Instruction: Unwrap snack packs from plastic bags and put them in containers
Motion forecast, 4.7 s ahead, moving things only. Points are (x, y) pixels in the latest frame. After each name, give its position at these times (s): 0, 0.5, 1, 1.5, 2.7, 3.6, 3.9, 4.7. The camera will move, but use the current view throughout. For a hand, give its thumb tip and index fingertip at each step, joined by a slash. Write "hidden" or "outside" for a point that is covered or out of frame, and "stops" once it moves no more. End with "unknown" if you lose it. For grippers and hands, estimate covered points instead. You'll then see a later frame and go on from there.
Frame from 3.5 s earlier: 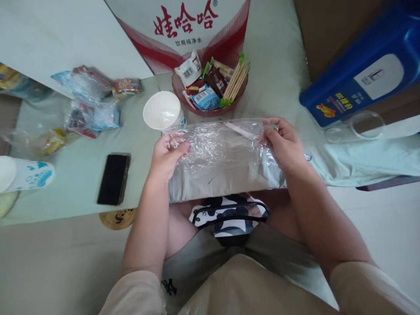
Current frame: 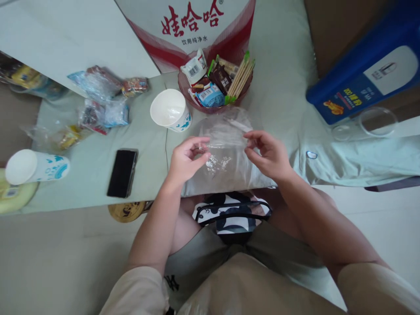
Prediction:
clear plastic wrap: (226, 147) (229, 163) (226, 151) (234, 149) (223, 151) (225, 161) (223, 158) (225, 153)
left hand: (211, 153)/(208, 141) (210, 150)/(211, 152) (213, 139)/(215, 140) (214, 148)/(215, 147) (206, 144)/(207, 150) (215, 153)/(219, 146) (219, 156)/(219, 149) (226, 149)/(227, 152)
right hand: (243, 148)/(241, 138) (245, 145)/(248, 149) (241, 139)/(246, 137) (249, 139)/(250, 143) (238, 144)/(245, 155) (230, 163)/(227, 140) (228, 168)/(221, 152) (227, 155)/(229, 151)

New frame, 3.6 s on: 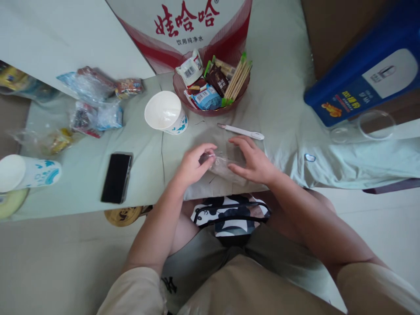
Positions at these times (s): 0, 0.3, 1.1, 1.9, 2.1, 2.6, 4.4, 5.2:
clear plastic wrap: (223, 164) (221, 162) (223, 157) (226, 165) (222, 162) (222, 153) hidden hidden
clear plastic wrap: (109, 115) (109, 115) (109, 115) (109, 115) (109, 115) (109, 115) hidden (140, 149)
light blue snack pack: (110, 116) (110, 116) (110, 116) (110, 116) (110, 116) (110, 116) hidden (141, 147)
left hand: (213, 157)/(217, 150) (217, 161)/(217, 154) (223, 154)/(225, 155) (218, 152)/(220, 159) (222, 156)/(217, 147) (226, 160)/(217, 146) unknown
right hand: (228, 167)/(224, 143) (226, 172)/(219, 156) (224, 159)/(227, 155) (237, 152)/(231, 160) (226, 156)/(226, 152) (222, 162)/(224, 157) (225, 156)/(222, 152) (226, 157)/(222, 154)

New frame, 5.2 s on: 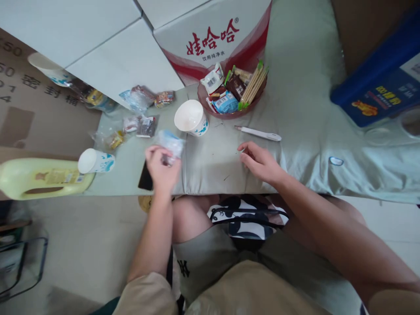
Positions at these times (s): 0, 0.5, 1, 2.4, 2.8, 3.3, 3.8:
clear plastic wrap: (169, 144) (245, 141) (216, 135) (212, 132) (193, 128) (226, 140) (228, 146)
light blue snack pack: (170, 143) (246, 139) (214, 133) (209, 129) (192, 127) (224, 138) (227, 143)
white utility knife: (259, 133) (258, 133) (256, 132) (228, 137) (230, 142) (250, 134) (234, 123)
left hand: (178, 158)/(175, 155) (242, 158)/(239, 134) (220, 139)/(211, 126) (219, 142)/(197, 119) (199, 134)/(189, 122) (231, 151)/(220, 133) (232, 149)/(221, 131)

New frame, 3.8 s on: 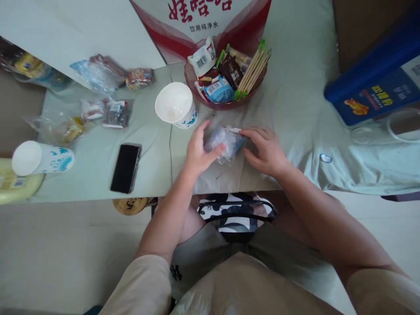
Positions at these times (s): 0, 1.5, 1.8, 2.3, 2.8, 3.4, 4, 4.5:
clear plastic wrap: (224, 144) (230, 139) (227, 139) (232, 144) (232, 150) (227, 158) (218, 154) (214, 160)
light blue snack pack: (223, 141) (233, 139) (235, 135) (236, 139) (237, 136) (233, 141) (244, 137) (253, 113)
left hand: (226, 146)/(213, 125) (194, 139)/(199, 135) (190, 143)/(195, 134) (213, 149)/(211, 139) (221, 157)/(223, 144) (218, 138)/(212, 149) (194, 134)/(193, 141) (190, 134)/(188, 141)
right hand: (245, 151)/(236, 135) (259, 137)/(256, 139) (263, 145)/(254, 144) (254, 147)/(253, 156) (249, 146)/(248, 145) (241, 153)/(240, 146) (236, 151)/(240, 130) (244, 130)/(257, 100)

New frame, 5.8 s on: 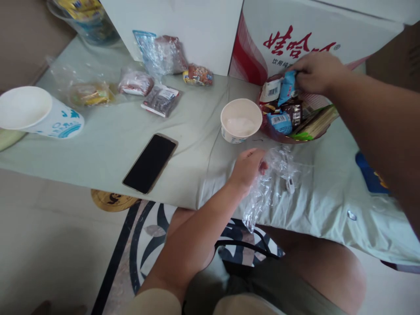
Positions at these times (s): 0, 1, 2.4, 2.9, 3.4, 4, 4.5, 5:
clear plastic wrap: (270, 182) (282, 183) (285, 171) (303, 182) (296, 183) (291, 208) (302, 183) (288, 175)
left hand: (265, 153)/(261, 164) (265, 141)/(274, 155) (255, 154)/(249, 142) (268, 152)/(251, 159) (264, 151)/(247, 153) (277, 168)/(260, 163) (279, 143)/(284, 162) (292, 179)/(280, 171)

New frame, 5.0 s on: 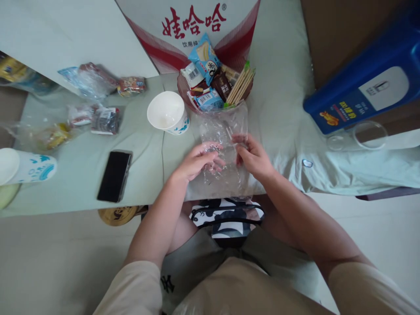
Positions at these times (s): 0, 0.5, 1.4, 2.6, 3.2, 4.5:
clear plastic wrap: (224, 151) (227, 151) (221, 163) (226, 152) (227, 156) (223, 154)
left hand: (223, 154)/(222, 149) (221, 154)/(222, 145) (211, 151)/(208, 145) (216, 149)/(211, 146) (204, 147)/(204, 149) (221, 158)/(226, 158)
right hand: (231, 144)/(232, 140) (238, 142)/(235, 148) (232, 149)/(234, 135) (231, 146)/(233, 148) (248, 139)/(245, 147) (222, 159)/(228, 145)

